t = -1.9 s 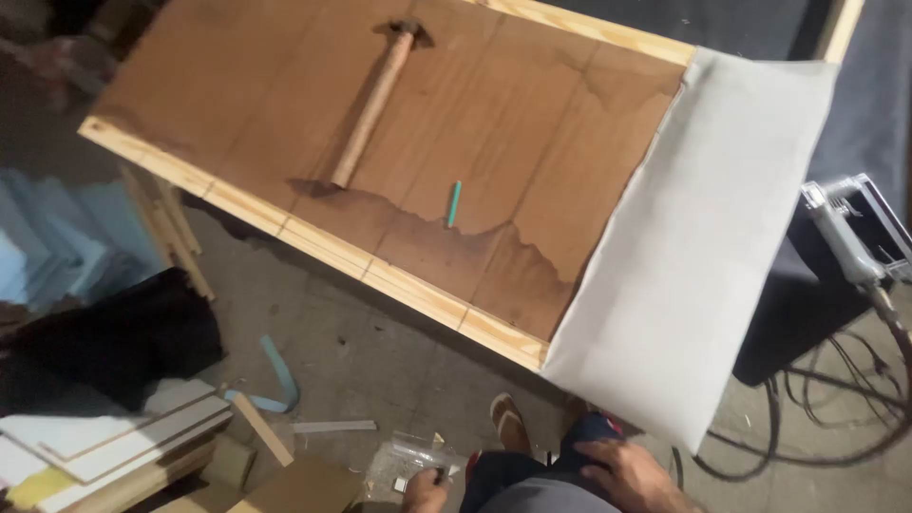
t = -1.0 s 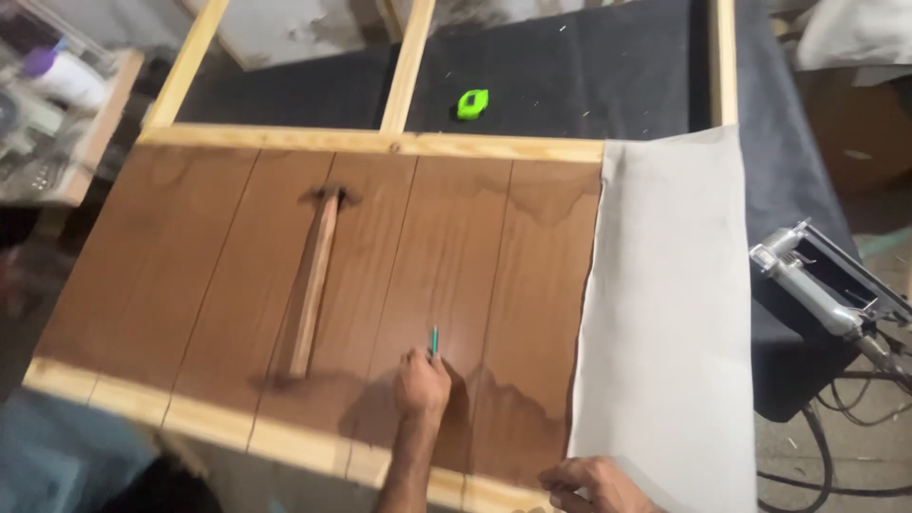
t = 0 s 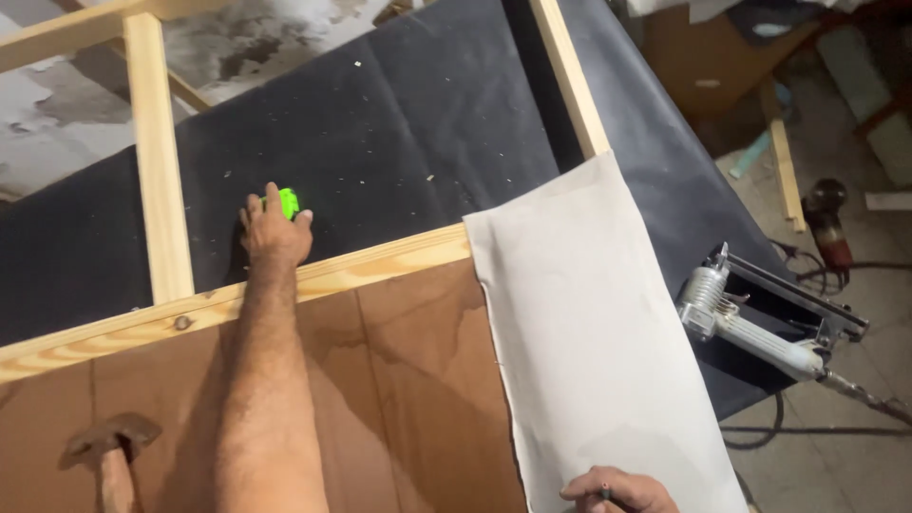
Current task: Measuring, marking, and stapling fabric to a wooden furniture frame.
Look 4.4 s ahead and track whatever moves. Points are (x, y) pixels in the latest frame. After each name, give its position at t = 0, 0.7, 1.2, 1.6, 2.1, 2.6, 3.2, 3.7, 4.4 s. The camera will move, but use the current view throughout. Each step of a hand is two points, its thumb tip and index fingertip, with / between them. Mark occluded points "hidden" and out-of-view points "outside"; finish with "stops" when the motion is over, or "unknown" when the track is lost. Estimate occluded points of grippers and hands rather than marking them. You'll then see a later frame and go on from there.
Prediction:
teal pencil: (604, 494) (577, 245) (633, 159) (640, 165) (491, 186) (495, 189) (496, 186) (676, 490) outside
green tape measure: (282, 205) (522, 272) (441, 228) (438, 229) (437, 230) (439, 229) (436, 226) (501, 378) outside
left hand: (308, 214)/(270, 184) (538, 288)/(543, 253) (458, 216)/(460, 217) (448, 217)/(458, 222) (446, 217)/(459, 221) (450, 215)/(461, 222) (446, 215)/(458, 218) (512, 338)/(516, 336) outside
right hand: (589, 506)/(566, 498) (551, 268)/(555, 260) (614, 167)/(632, 166) (628, 166)/(629, 169) (483, 195)/(476, 198) (495, 205)/(491, 203) (496, 198)/(491, 196) (638, 466)/(624, 466) outside

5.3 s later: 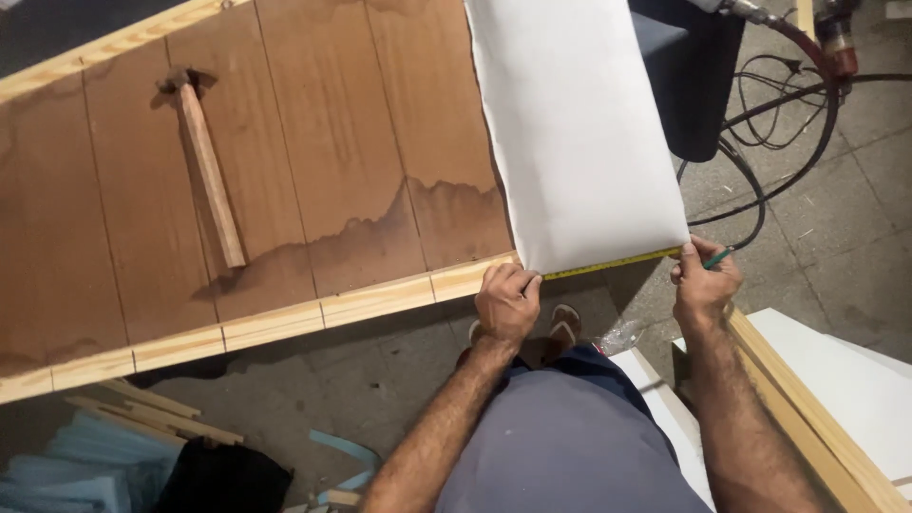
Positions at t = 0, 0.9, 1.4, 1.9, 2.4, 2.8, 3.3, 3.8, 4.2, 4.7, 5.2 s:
teal pencil: (715, 259) (708, 258) (576, 262) (558, 256) (556, 261) (554, 262) (555, 264) (555, 260) (608, 245) (671, 296) (460, 257)
green tape measure: (516, 289) (523, 289) (521, 292) (515, 293) (516, 295) (513, 295) (512, 298) (512, 299) (522, 304) (478, 393) (363, 308)
left hand: (540, 277)/(537, 277) (544, 277)/(546, 278) (552, 278)/(550, 277) (535, 292)/(540, 292) (535, 292)/(540, 296) (537, 292)/(541, 296) (535, 293)/(539, 296) (534, 293)/(540, 295) (558, 291)/(554, 283) (499, 360)/(502, 361) (371, 273)/(379, 283)
right hand: (687, 244)/(691, 238) (686, 241)/(686, 242) (570, 259)/(558, 269) (555, 263)/(554, 261) (551, 266)/(556, 264) (549, 264)/(556, 263) (551, 260)/(555, 259) (554, 255)/(555, 259) (610, 224)/(601, 238) (672, 287)/(656, 297) (467, 271)/(467, 277)

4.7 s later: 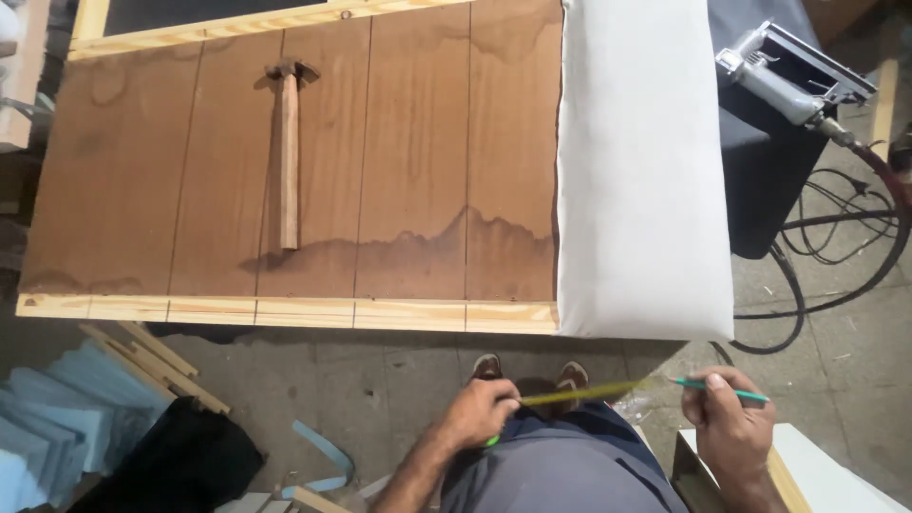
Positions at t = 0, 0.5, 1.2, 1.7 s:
teal pencil: (720, 389) (519, 303) (371, 231) (371, 231)
green tape measure: (492, 432) (409, 324) (345, 215) (350, 210)
left hand: (515, 403)/(518, 405) (414, 286)/(418, 298) (359, 209)/(356, 197) (493, 210)/(496, 201)
right hand: (713, 378)/(693, 383) (506, 308)/(504, 313) (495, 328)/(494, 330) (555, 399)/(558, 392)

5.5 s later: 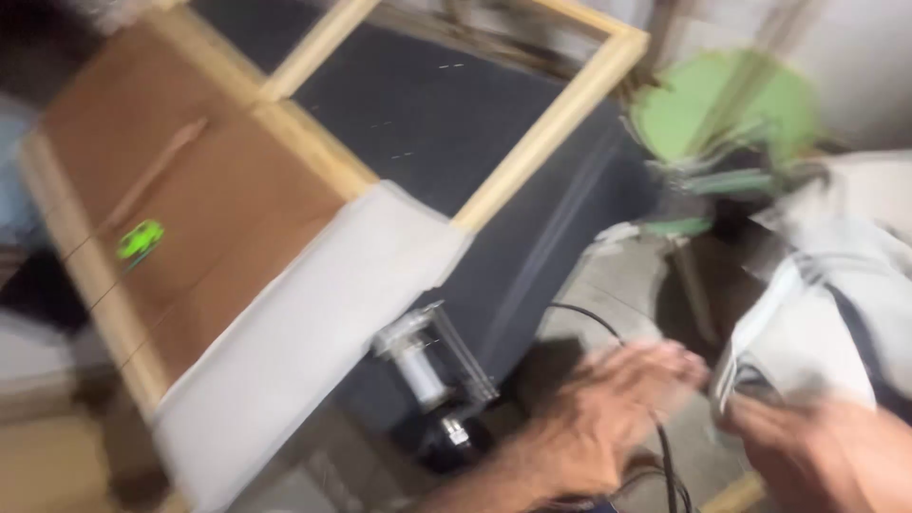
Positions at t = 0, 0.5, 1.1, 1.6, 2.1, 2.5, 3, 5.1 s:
loose white fabric sheet: (798, 342) outside (259, 359) (276, 343) (299, 334) (282, 346) (254, 365) (234, 333)
left hand: (673, 463)/(697, 369) outside outside/(191, 505) (316, 429)/(292, 392) (206, 512)/(211, 501) outside/(227, 510) (158, 493)/(178, 482) (160, 473)/(162, 486)

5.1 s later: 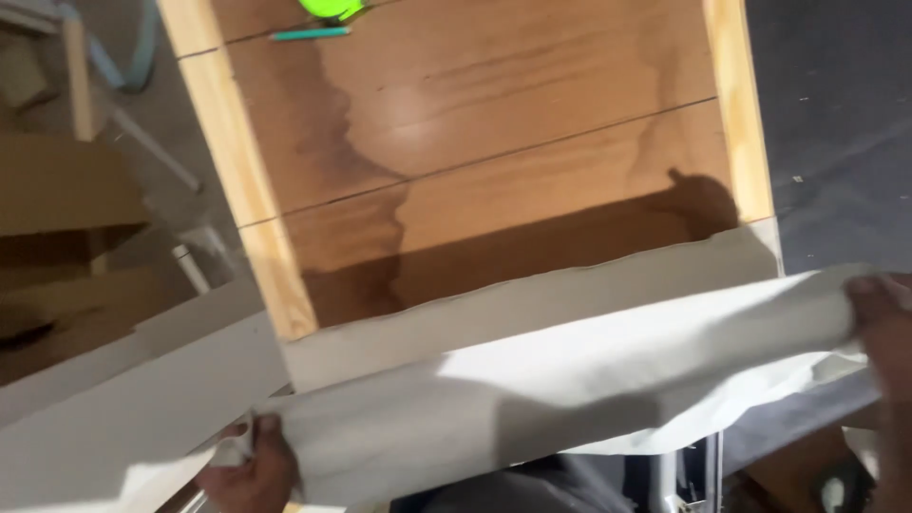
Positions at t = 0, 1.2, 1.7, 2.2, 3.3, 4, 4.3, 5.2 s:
loose white fabric sheet: (563, 392) (578, 355) (572, 366) (612, 356) (711, 362) (727, 348) (715, 342) (697, 378)
left hand: (268, 417)/(263, 430) (279, 360)/(283, 371) unknown

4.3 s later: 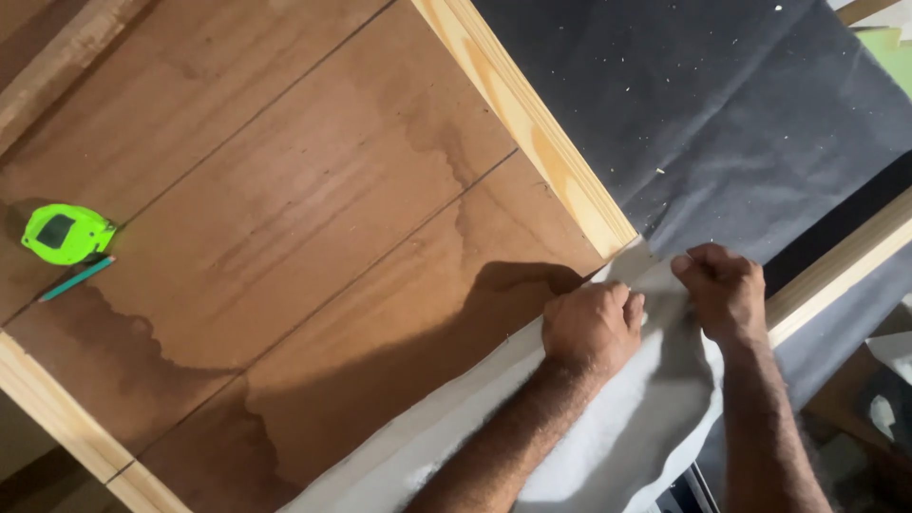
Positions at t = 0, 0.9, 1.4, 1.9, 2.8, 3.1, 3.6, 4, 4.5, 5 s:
loose white fabric sheet: (577, 449) (573, 463) (546, 467) (554, 486) (443, 467) (431, 476) (399, 488) (405, 489) (406, 506) outside
pneumatic staple gun: (687, 494) (687, 494) (687, 494) (700, 441) (735, 301) (729, 306) (736, 301) (740, 304) (707, 324) (685, 343)
left hand: (637, 296)/(617, 316) (627, 306)/(646, 289) (613, 297)/(631, 291) (622, 295)/(631, 299) (615, 303)/(625, 295) (609, 304)/(622, 297) (599, 333)/(607, 352) (588, 314)/(573, 329) (561, 339)/(570, 337) (558, 351)/(570, 342)
right hand: (678, 263)/(678, 270) (662, 255)/(665, 253) (717, 386)/(732, 373) unknown

